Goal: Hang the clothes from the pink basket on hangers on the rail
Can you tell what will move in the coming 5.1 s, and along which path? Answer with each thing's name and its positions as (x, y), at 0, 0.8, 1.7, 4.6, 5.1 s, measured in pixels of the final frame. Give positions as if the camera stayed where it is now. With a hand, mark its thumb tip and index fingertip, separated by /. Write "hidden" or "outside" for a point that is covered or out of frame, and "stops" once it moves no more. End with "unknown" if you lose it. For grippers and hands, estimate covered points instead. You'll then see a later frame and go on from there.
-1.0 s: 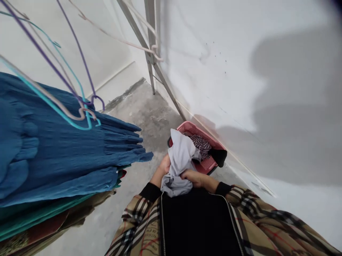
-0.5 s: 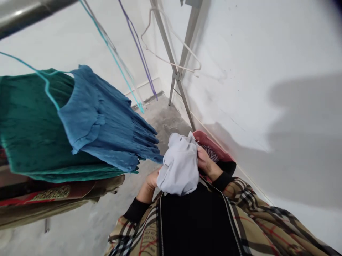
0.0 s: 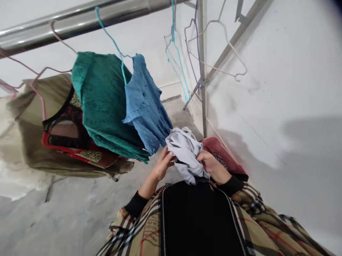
light gray garment: (186, 154) (173, 163) (157, 157) (205, 160) (198, 167)
left hand: (174, 152)/(172, 145) (170, 158)/(171, 135) (156, 141)/(159, 141) (154, 208)/(157, 188) (150, 208)/(149, 206)

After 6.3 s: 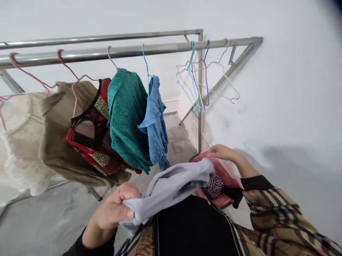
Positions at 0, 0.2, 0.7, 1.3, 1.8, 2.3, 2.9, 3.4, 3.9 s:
light gray garment: (168, 186) (165, 197) (165, 200) (161, 185) (163, 174) (169, 173) (177, 175) (175, 178) (170, 171)
turquoise wire hanger: (189, 87) (189, 87) (186, 81) (194, 96) (202, 157) (188, 174) (187, 171) (185, 173) (172, 165)
left hand: (133, 215)/(131, 219) (147, 217)/(146, 223) (145, 216)/(144, 220) (147, 164)/(148, 166) (153, 149)/(153, 151) (166, 155)/(166, 154) (167, 167)/(174, 162) (157, 166)/(169, 162) (138, 167)/(142, 162)
right hand: (206, 154)/(209, 156) (203, 118)/(203, 119) (196, 100)/(195, 101) (214, 137)/(209, 137) (217, 170)/(209, 165) (199, 176)/(195, 183) (201, 169)/(194, 177) (195, 177)/(193, 175) unknown

